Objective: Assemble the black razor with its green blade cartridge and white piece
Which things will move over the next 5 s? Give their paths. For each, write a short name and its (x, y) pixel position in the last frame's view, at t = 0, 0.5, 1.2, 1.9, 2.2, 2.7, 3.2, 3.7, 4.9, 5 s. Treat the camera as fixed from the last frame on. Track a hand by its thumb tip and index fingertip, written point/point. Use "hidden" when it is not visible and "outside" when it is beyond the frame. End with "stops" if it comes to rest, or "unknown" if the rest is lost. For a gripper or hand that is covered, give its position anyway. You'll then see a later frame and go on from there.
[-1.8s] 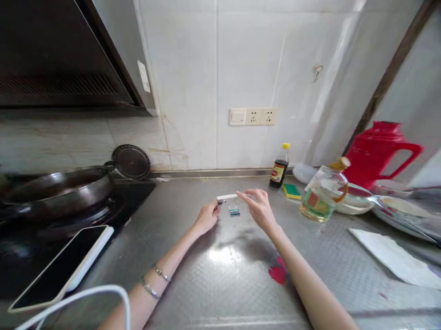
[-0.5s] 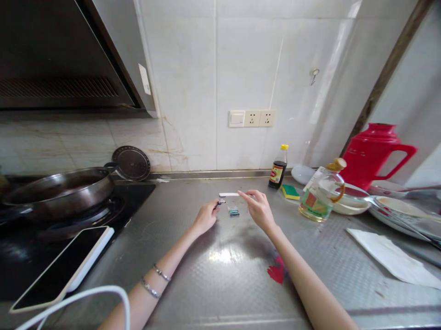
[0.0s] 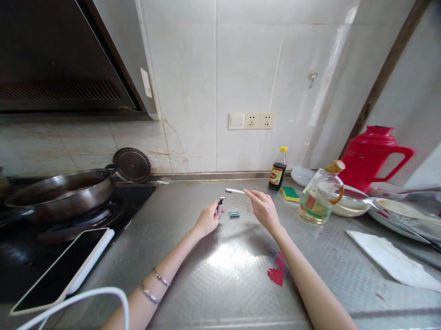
black and silver razor handle: (219, 205) (223, 215) (223, 216) (222, 218) (221, 218) (221, 216) (219, 215) (218, 214) (215, 209) (215, 209)
white toothbrush-like stick: (244, 192) (242, 191) (243, 194) (238, 200) stops
left hand: (221, 215)/(224, 207) (228, 221)/(227, 212) (230, 223)/(228, 215) (228, 211)/(229, 217) (227, 212)/(227, 217) (228, 212)/(226, 216) (228, 212)/(225, 212) (226, 210)/(226, 209) (222, 210)/(218, 212) (223, 210)/(218, 212)
right hand: (255, 201)/(245, 190) (250, 200)/(243, 190) (246, 197)/(241, 191) (241, 202)/(237, 199) (241, 202)/(237, 199) (245, 200)/(240, 195) stops

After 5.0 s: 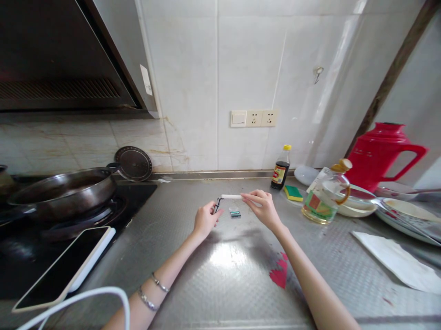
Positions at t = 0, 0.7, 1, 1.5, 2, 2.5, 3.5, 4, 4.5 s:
black and silver razor handle: (216, 208) (216, 210) (217, 210) (218, 207) (223, 208) (224, 209) (221, 212) (224, 207) (226, 210)
white toothbrush-like stick: (240, 197) (242, 196) (241, 199) (240, 196) (239, 215) (234, 221) (229, 228) (235, 222) (237, 225)
left hand: (224, 210)/(219, 211) (224, 209)/(220, 211) (224, 209)/(222, 211) (224, 208)/(224, 211) (228, 212)/(228, 217) (230, 212)/(229, 216) (228, 213)/(228, 215) (230, 213)/(229, 216) (232, 215)/(230, 218)
right hand: (245, 200)/(241, 196) (246, 199)/(241, 195) (244, 201)/(239, 197) (245, 200)/(240, 196) (239, 220)/(235, 218) (235, 223)/(231, 228) (231, 227)/(228, 231) (234, 226)/(230, 228) (238, 228)/(232, 230)

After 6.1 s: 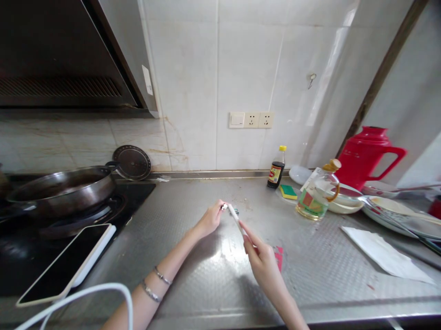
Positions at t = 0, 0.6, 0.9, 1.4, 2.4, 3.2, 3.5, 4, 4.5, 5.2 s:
black and silver razor handle: (223, 208) (223, 209) (223, 210) (222, 209) (223, 217) (223, 219) stops
white toothbrush-like stick: (239, 225) (237, 225) (236, 225) (235, 225) (235, 200) (237, 201) (237, 201) (235, 203) (236, 203) (241, 201)
right hand: (245, 240)/(240, 222) (242, 240)/(239, 224) (242, 241)/(238, 224) (240, 241)/(236, 225) (240, 203)/(233, 199) (240, 204)/(235, 201) (240, 205)/(234, 201) (240, 205)/(234, 202) (240, 205)/(235, 202) (244, 204)/(239, 200)

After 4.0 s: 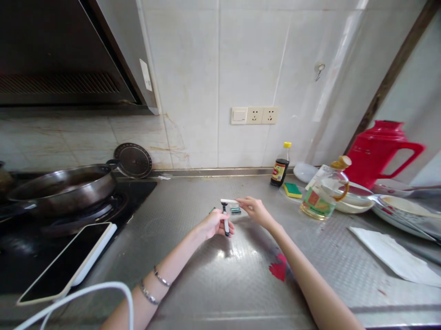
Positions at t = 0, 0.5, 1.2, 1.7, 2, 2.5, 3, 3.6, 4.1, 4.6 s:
black and silver razor handle: (226, 221) (226, 221) (226, 221) (225, 212) (225, 211) (225, 210) (225, 211) (224, 214) (224, 208) (226, 210)
white toothbrush-like stick: (237, 202) (238, 202) (243, 200) (244, 215) (239, 227) (240, 220) (236, 223) (232, 229) (240, 232) (246, 232)
right hand: (241, 205)/(235, 201) (242, 205)/(236, 201) (246, 203)/(241, 199) (243, 210)/(241, 213) (240, 221)/(237, 225) (238, 218)/(235, 221) (235, 220)/(233, 223) (232, 227)/(229, 228) (239, 233)/(234, 230) (244, 236)/(243, 217)

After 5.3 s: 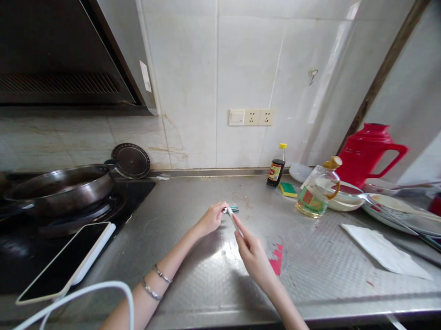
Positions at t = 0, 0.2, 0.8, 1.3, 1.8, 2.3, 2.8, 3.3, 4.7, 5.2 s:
black and silver razor handle: (224, 211) (224, 211) (222, 211) (222, 211) (223, 210) (224, 206) (220, 213) (221, 215) (223, 221) (223, 220)
white toothbrush-like stick: (238, 228) (238, 226) (234, 229) (233, 230) (234, 228) (233, 225) (237, 194) (236, 199) (237, 203) (239, 203)
right hand: (235, 235)/(233, 217) (235, 235)/(234, 215) (234, 237)/(231, 219) (233, 238)/(230, 219) (232, 235)/(230, 217) (232, 233)/(229, 215) (237, 199)/(233, 195) (234, 202)/(228, 198) (236, 204)/(229, 201) (238, 204)/(231, 201)

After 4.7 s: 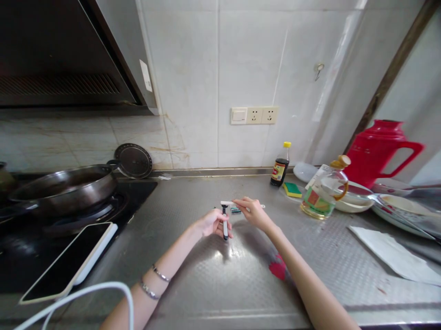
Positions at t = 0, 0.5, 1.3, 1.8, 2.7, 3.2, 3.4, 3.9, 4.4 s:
black and silver razor handle: (225, 223) (224, 221) (223, 218) (221, 219) (219, 215) (221, 214) (224, 210) stops
left hand: (230, 220)/(228, 219) (229, 218)/(227, 217) (231, 212)/(230, 215) (232, 213)/(225, 218) (228, 206)/(224, 214) (229, 207)/(226, 214) stops

